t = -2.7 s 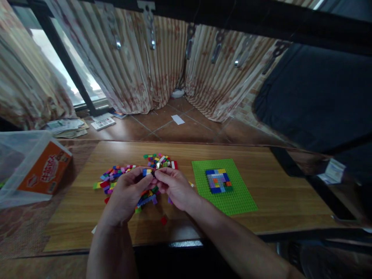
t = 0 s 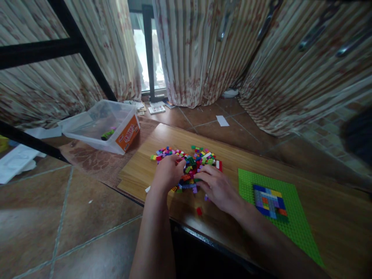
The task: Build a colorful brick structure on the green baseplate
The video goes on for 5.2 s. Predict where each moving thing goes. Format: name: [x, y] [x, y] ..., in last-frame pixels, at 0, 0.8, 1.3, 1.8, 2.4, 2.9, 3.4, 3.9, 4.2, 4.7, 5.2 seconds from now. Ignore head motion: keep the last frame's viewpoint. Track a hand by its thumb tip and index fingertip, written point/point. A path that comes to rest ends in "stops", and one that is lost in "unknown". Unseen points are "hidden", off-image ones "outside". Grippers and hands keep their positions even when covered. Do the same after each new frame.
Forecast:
short white brick: [212, 196] [212, 196] [212, 196] [212, 196] [223, 176] [232, 188] [208, 185] [207, 202] [207, 202] [207, 202] [203, 196]
small lilac brick: hidden hidden hidden [207, 198] [222, 174] [230, 181] [270, 193] [284, 206] [274, 201] hidden hidden
left hand: [186, 162]/[186, 169] [209, 166]/[214, 171] [195, 163]/[202, 162] [194, 166]/[196, 169] [226, 178]/[227, 180] [231, 185]/[233, 182] [211, 182]/[209, 182] [210, 180]/[204, 173] [209, 174]/[203, 169] [200, 165]/[198, 161] [192, 164]/[190, 159]
right hand: [199, 181]/[194, 181] [209, 162]/[203, 161] [204, 169]/[201, 163] [213, 200]/[210, 199] [222, 181]/[216, 181] [233, 185]/[230, 181] [276, 196]/[270, 191] [288, 207]/[283, 203] [278, 204]/[272, 199] [210, 220]/[201, 221] [198, 212]/[191, 212]

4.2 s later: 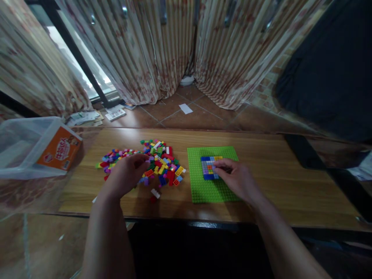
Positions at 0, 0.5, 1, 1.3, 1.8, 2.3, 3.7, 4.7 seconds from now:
short white brick: [155, 193] [155, 193] [151, 187] [153, 182] [153, 182] [153, 182] hidden hidden
left hand: [151, 165]/[150, 162] [137, 160]/[139, 156] [128, 161]/[130, 157] [126, 162]/[129, 159] [125, 161]/[128, 159] [132, 163]/[133, 161] [138, 164]/[144, 153] [107, 164]/[109, 155]
right hand: [214, 168]/[211, 167] [160, 206]/[154, 210] [144, 204]/[140, 206] [141, 210]/[136, 207] [174, 169]/[171, 166] [177, 169]/[170, 166] [172, 172]/[168, 171] [172, 173]/[167, 173]

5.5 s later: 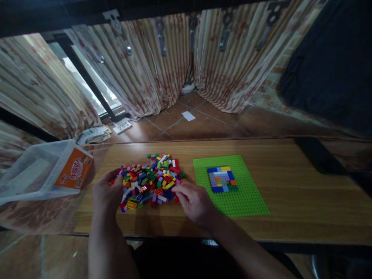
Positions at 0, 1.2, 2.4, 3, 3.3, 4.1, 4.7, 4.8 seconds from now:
left hand: [124, 176]/[122, 170] [118, 185]/[123, 184] [186, 173]/[184, 171] [183, 174]/[183, 169] [181, 173]/[181, 180] [170, 170]/[169, 177] [158, 178]/[159, 174] [158, 179]/[159, 174]
right hand: [178, 193]/[171, 195] [177, 198]/[172, 196] [182, 180]/[186, 188] [185, 178]/[183, 186] [182, 179]/[182, 190] [183, 179]/[179, 186] [182, 182]/[181, 181] [183, 183]/[182, 179]

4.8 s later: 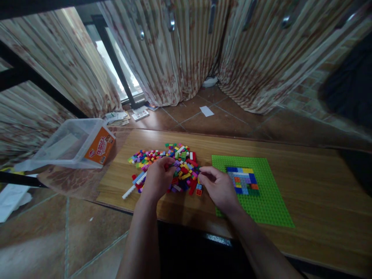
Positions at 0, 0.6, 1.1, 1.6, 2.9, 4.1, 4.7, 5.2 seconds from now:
left hand: [174, 167]/[175, 162] [169, 163]/[169, 161] [140, 167]/[142, 167] [134, 167]/[139, 170] [192, 163]/[191, 160] [247, 185]/[251, 184] [239, 185]/[241, 183] [238, 187]/[240, 182]
right hand: [200, 175]/[198, 171] [202, 174]/[197, 173] [190, 181]/[186, 176] [180, 172]/[175, 171] [258, 167]/[252, 163] [253, 182]/[246, 181] [251, 183]/[247, 181] [250, 181]/[251, 181]

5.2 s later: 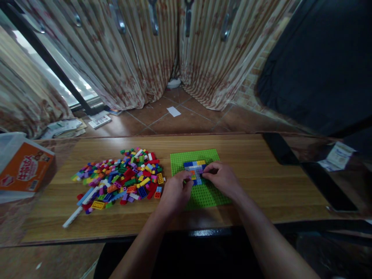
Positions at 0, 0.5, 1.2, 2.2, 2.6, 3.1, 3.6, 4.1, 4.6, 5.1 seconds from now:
small black brick: hidden hidden hidden hidden hidden [166, 160] [187, 168] [194, 169] [203, 174] [201, 175]
left hand: [191, 182]/[194, 176] [192, 185]/[195, 177] [149, 165]/[150, 166] [137, 168]/[142, 162] [136, 168]/[142, 162] [164, 166]/[166, 162] [188, 172]/[190, 172] [193, 172]/[196, 178] [188, 172]/[189, 175] [188, 174]/[190, 176]
right hand: [203, 173]/[204, 173] [202, 173]/[202, 174] [201, 167]/[201, 170] [200, 168]/[198, 170] [200, 168]/[198, 170] [198, 165]/[195, 165] [190, 173]/[186, 168] [199, 168]/[193, 168] [206, 173]/[202, 174] [204, 174]/[201, 175]

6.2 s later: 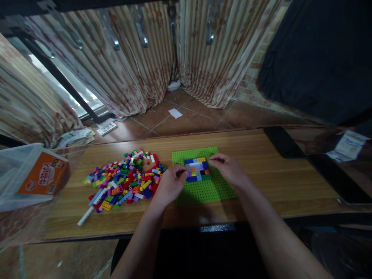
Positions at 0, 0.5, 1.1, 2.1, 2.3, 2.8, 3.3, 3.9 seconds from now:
long white brick: [85, 215] [85, 215] [85, 215] [85, 215] [85, 215] [90, 214] [103, 195] [176, 169]
left hand: [188, 173]/[191, 173] [187, 175]/[193, 170] [179, 171]/[183, 163] [86, 177]/[89, 170] [74, 207]/[74, 205] [86, 223]/[86, 222] [105, 203]/[103, 202] [176, 170]/[178, 169]
right hand: [208, 161]/[208, 161] [209, 160]/[208, 159] [188, 174]/[191, 159] [158, 200]/[156, 187] [152, 203]/[149, 193] [148, 198]/[144, 193] [148, 191]/[141, 189] [179, 170]/[172, 168]

